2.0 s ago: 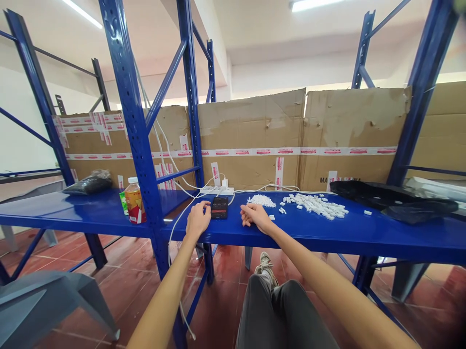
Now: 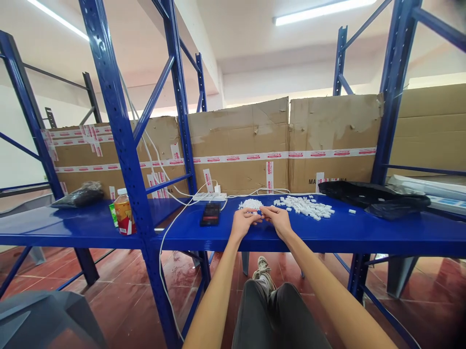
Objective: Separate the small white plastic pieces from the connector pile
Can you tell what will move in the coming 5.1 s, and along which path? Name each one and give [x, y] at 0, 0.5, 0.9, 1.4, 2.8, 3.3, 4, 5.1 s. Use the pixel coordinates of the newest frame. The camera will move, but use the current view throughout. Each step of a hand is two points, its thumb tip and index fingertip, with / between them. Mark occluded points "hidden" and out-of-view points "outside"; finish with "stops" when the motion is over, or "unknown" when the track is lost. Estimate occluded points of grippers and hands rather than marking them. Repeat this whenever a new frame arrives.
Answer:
left hand: [263, 215]/[257, 212] [263, 216]/[251, 214] [263, 216]/[251, 213] [263, 218]/[252, 214] [250, 213]/[253, 214] [251, 211]/[251, 212] [253, 213]/[255, 213] [261, 213]/[261, 213]
right hand: [260, 208]/[258, 211] [257, 211]/[256, 210] [257, 212]/[255, 211] [256, 213]/[255, 212] [262, 210]/[264, 210] [286, 209]/[285, 207] [286, 209]/[283, 211] [261, 214]/[261, 211]

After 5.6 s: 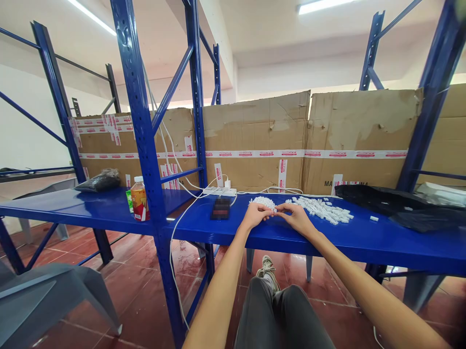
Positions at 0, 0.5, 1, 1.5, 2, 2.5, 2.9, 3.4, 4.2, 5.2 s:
left hand: [277, 212]/[274, 214] [278, 213]/[274, 216] [277, 213]/[273, 216] [277, 213]/[274, 216] [277, 213]/[273, 216] [277, 213]/[273, 217] [278, 213]/[273, 217] [280, 214]/[275, 217] [268, 209]/[265, 206] [265, 208]/[261, 207]
right hand: [275, 213]/[274, 211] [276, 214]/[274, 212] [275, 214]/[274, 214] [275, 214]/[275, 215] [275, 215]/[274, 216] [275, 213]/[275, 214] [275, 214]/[276, 215] [276, 214]/[276, 215] [279, 209]/[274, 207] [272, 204]/[270, 207]

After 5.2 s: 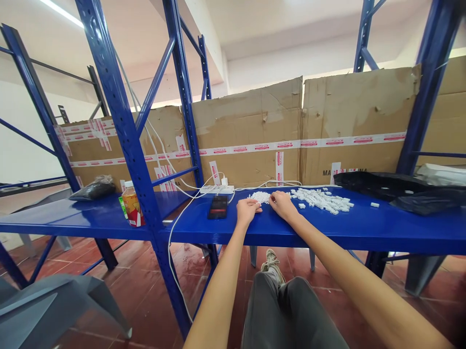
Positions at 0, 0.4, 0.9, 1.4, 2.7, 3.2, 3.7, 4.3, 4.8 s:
small white plastic connector: [270, 199] [261, 201] [262, 200] [263, 200] [263, 200] [262, 200] [262, 201] [262, 206] [269, 212]
left hand: [263, 204]/[259, 203] [262, 201]/[260, 199] [264, 199]/[262, 198] [265, 196]/[263, 198] [264, 197]/[263, 198] [264, 198]/[263, 198] [266, 199]/[263, 198] [263, 206]/[262, 204] [267, 207]/[270, 208]

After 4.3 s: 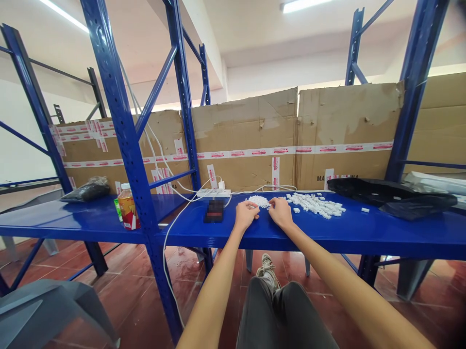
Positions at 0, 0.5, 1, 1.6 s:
small white plastic connector: [258, 210] [265, 216] stops
left hand: [259, 211]/[258, 208] [263, 211]/[266, 212] [270, 219]/[270, 215] [269, 216]/[269, 215]
right hand: [273, 206]/[269, 205] [271, 205]/[269, 208] [284, 202]/[280, 203] [280, 204]/[276, 207]

